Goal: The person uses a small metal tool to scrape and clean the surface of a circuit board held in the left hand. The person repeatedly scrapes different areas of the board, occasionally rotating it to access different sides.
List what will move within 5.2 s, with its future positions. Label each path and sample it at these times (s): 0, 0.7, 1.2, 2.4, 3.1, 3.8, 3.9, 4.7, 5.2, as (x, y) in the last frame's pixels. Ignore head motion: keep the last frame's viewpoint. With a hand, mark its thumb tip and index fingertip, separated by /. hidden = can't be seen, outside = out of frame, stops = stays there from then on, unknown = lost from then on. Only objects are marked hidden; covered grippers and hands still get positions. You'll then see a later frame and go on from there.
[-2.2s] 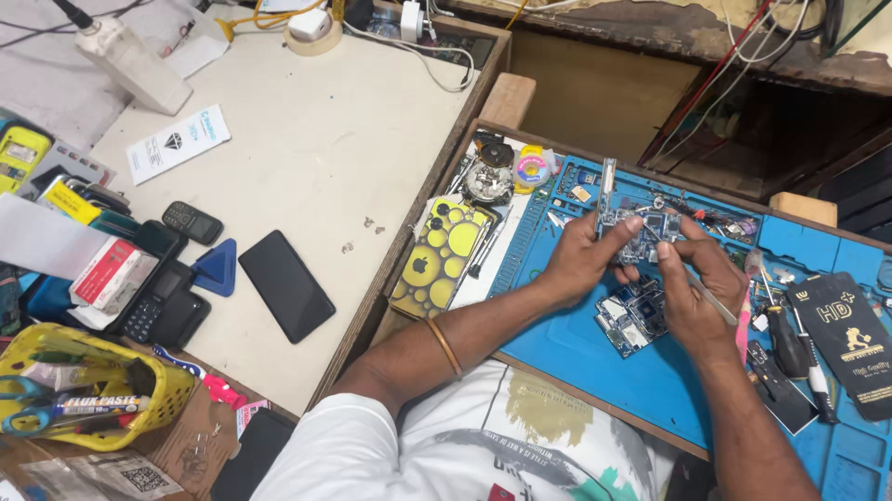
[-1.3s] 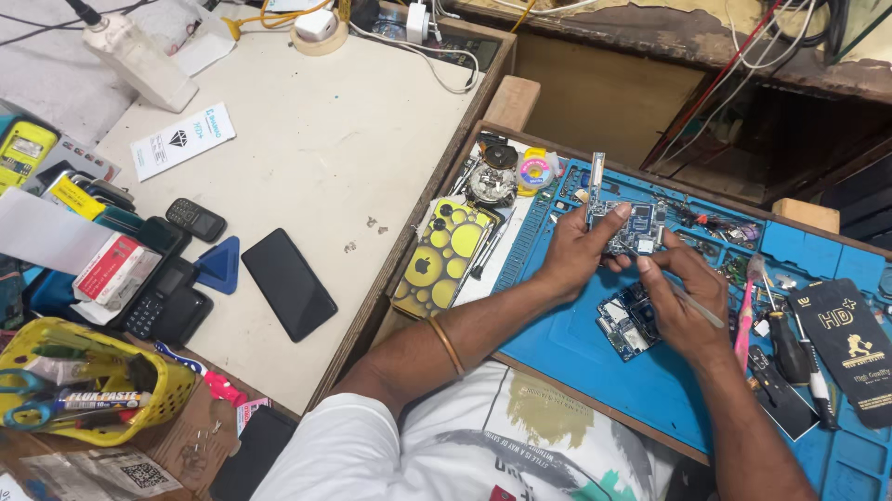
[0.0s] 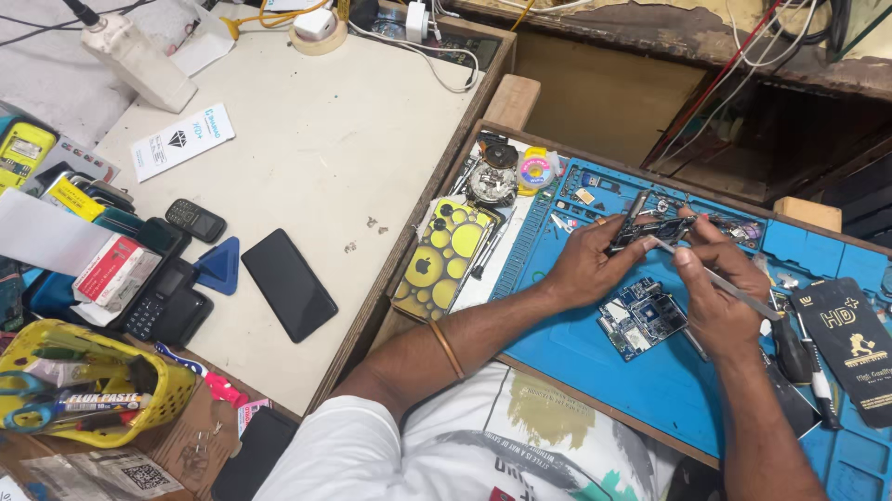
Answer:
left hand: (650, 245)/(653, 221) (649, 248)/(660, 221) (651, 248)/(662, 220) (636, 222)/(645, 226) stops
right hand: (677, 254)/(673, 255) (685, 254)/(677, 255) (692, 254)/(682, 254) (663, 260)/(666, 257) (656, 263)/(662, 258) (695, 252)/(697, 260) (683, 250)/(684, 260) (672, 252)/(673, 253) (676, 250)/(679, 253)

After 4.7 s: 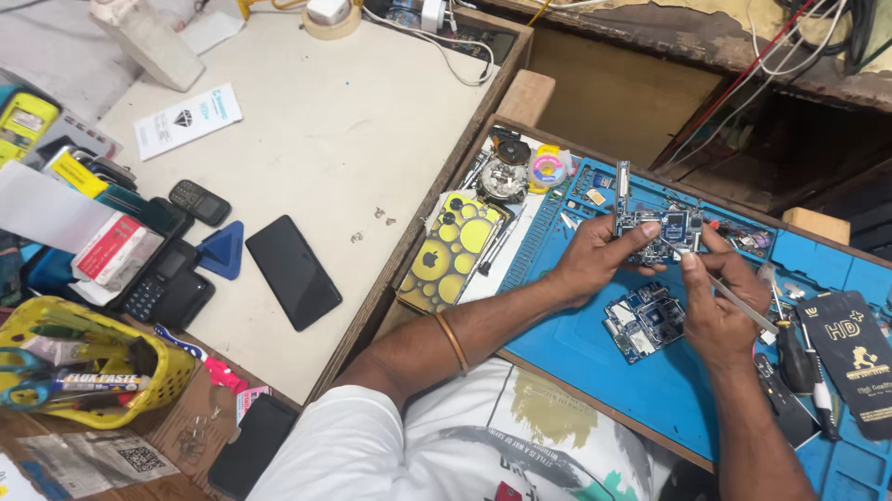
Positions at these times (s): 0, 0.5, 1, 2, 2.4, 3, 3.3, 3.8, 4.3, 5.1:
blue circuit board with long narrow arm: (661, 234) (666, 236) (670, 245) (668, 243) (662, 236) (668, 239) (685, 233) (683, 222) (669, 238) (637, 238)
thin metal scraping tool: (728, 294) (720, 290) (730, 288) (725, 291) (720, 292) (739, 289) (759, 284) (744, 295) (707, 294) hidden
left hand: (653, 230)/(667, 234) (655, 231)/(668, 240) (666, 250)/(675, 256) (658, 230)/(668, 245) (652, 224)/(662, 233) (653, 244)/(647, 207) (654, 243)/(655, 213) (656, 236)/(657, 238) (647, 229)/(650, 224) (627, 216)/(630, 209)
right hand: (687, 259)/(686, 260) (691, 257)/(692, 260) (696, 252)/(696, 261) (691, 257)/(692, 265) (685, 257)/(685, 262) (698, 261)/(696, 264) (717, 261)/(715, 265) (703, 252)/(709, 261) (674, 260)/(686, 261) (698, 301)/(698, 325)

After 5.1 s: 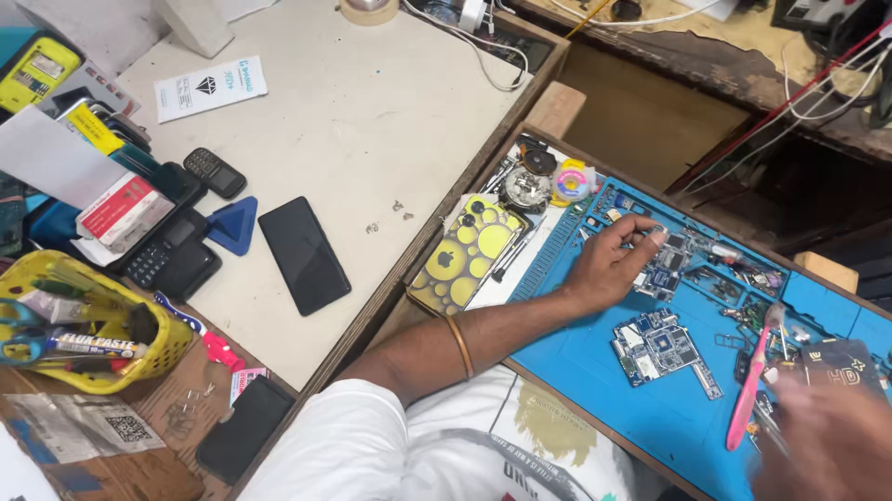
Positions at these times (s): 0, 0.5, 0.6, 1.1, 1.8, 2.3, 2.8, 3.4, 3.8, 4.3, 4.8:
blue circuit board with long narrow arm: (665, 263) (669, 264) (671, 261) (660, 247) (637, 270) (675, 272) (688, 256) (678, 255) (676, 264) (685, 266) (685, 263)
thin metal scraping tool: hidden hidden hidden hidden (725, 346) (766, 342) (774, 319) (749, 327) (764, 327) stops
left hand: (657, 241)/(660, 234) (663, 242)/(664, 238) (661, 239)/(664, 236) (643, 221)/(648, 214) (645, 267)/(629, 245) (677, 274)/(672, 244) (689, 263)/(688, 233) (680, 253)/(675, 227) (685, 261)/(682, 242) (692, 274)/(694, 246) (689, 275)/(692, 248)
right hand: (727, 335)/(725, 360) (743, 388)/(737, 408) (744, 392)/(739, 412) (732, 387)/(724, 401) (700, 319)/(693, 324) (733, 301)/(730, 303) (747, 283)/(743, 293) (716, 290)/(716, 293) (728, 281)/(726, 298) stops

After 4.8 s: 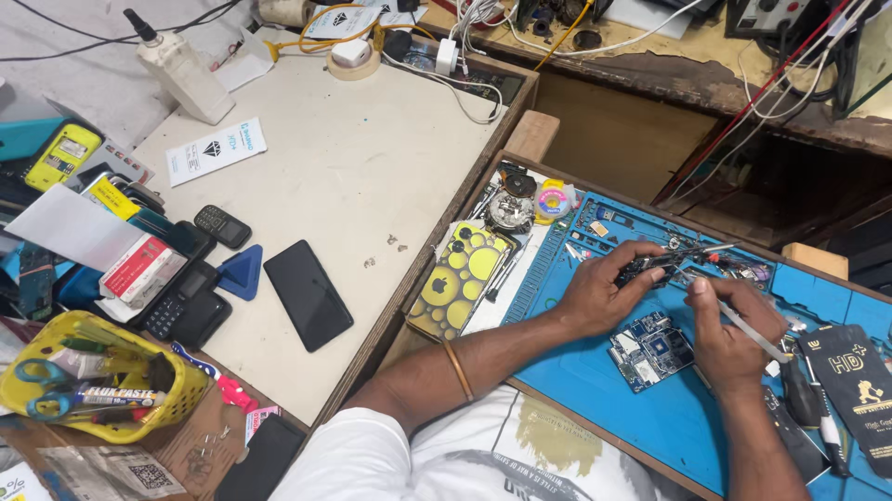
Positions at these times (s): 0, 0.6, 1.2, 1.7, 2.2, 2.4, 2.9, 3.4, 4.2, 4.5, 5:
thin metal scraping tool: (736, 319) (703, 319) (719, 323) (729, 312) (720, 304) (722, 307) (728, 303) (726, 300) (719, 318) (702, 323) (720, 314)
left hand: (657, 277)/(658, 252) (647, 264)/(638, 249) (649, 268)/(645, 242) (649, 257)/(645, 236) (653, 265)/(657, 243) (649, 260)/(649, 239) (655, 269)/(656, 248) (654, 267)/(653, 244) (640, 249)/(638, 235) (639, 250)/(646, 234) (639, 249)/(646, 236)
right hand: (698, 280)/(696, 295) (671, 290)/(678, 282) (680, 286)/(686, 279) (692, 285)/(698, 270) (687, 283)/(690, 268) (687, 286)/(687, 271) (691, 285)/(690, 270) (691, 285)/(689, 272) (680, 287)/(686, 281) (663, 294)/(668, 282) (681, 283)/(688, 281)

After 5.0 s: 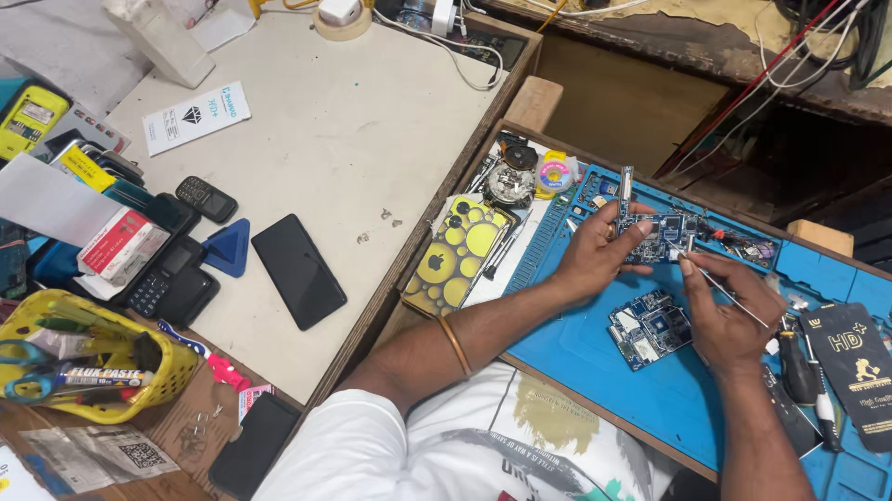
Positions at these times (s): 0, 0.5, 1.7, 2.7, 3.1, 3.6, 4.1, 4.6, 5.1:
blue circuit board with long narrow arm: (659, 237) (666, 244) (672, 250) (661, 243) stops
thin metal scraping tool: (726, 294) (729, 286) (759, 283) (730, 285) (729, 288) (705, 303) (715, 295) (741, 293) (727, 289)
left hand: (645, 226)/(652, 213) (661, 241)/(662, 226) (668, 254)/(667, 244) (658, 235)/(658, 227) (659, 238)/(655, 230) (653, 232)/(645, 225) (655, 232)/(651, 224) (656, 233)/(655, 227) (662, 236)/(659, 228)
right hand: (688, 262)/(695, 259) (692, 263)/(697, 250) (707, 261)/(705, 256) (688, 269)/(689, 260) (681, 267)/(686, 261) (672, 273)/(679, 261) (673, 272)/(680, 260) (693, 268)/(699, 256) (685, 270)/(690, 259)

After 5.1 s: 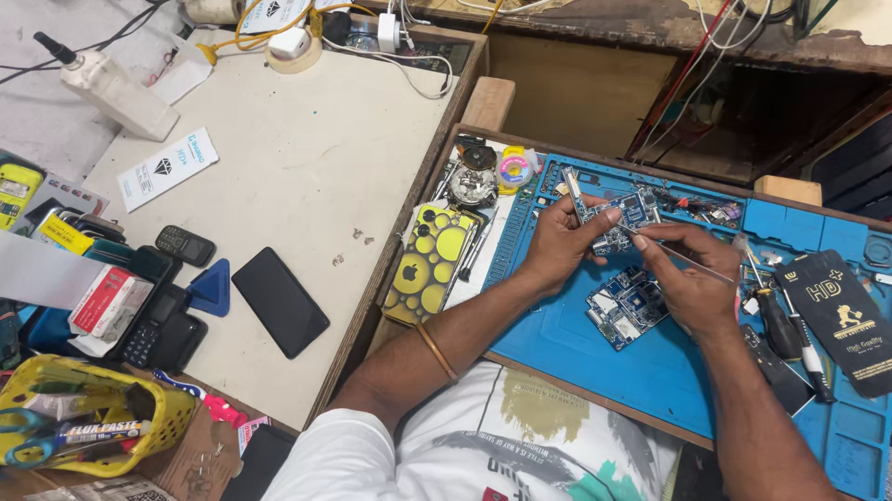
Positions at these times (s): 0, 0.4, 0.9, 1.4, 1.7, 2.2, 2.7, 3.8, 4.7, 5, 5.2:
thin metal scraping tool: (683, 257) (679, 262) (677, 265) (691, 262) (688, 263) (661, 271) (650, 272) (648, 270) (644, 278) (651, 269) (652, 269)
right hand: (641, 245)/(644, 234) (637, 249)/(639, 237) (635, 250)/(638, 238) (642, 246)/(643, 235) (645, 243)/(652, 231) (631, 242)/(638, 233) (627, 246)/(634, 239) stops

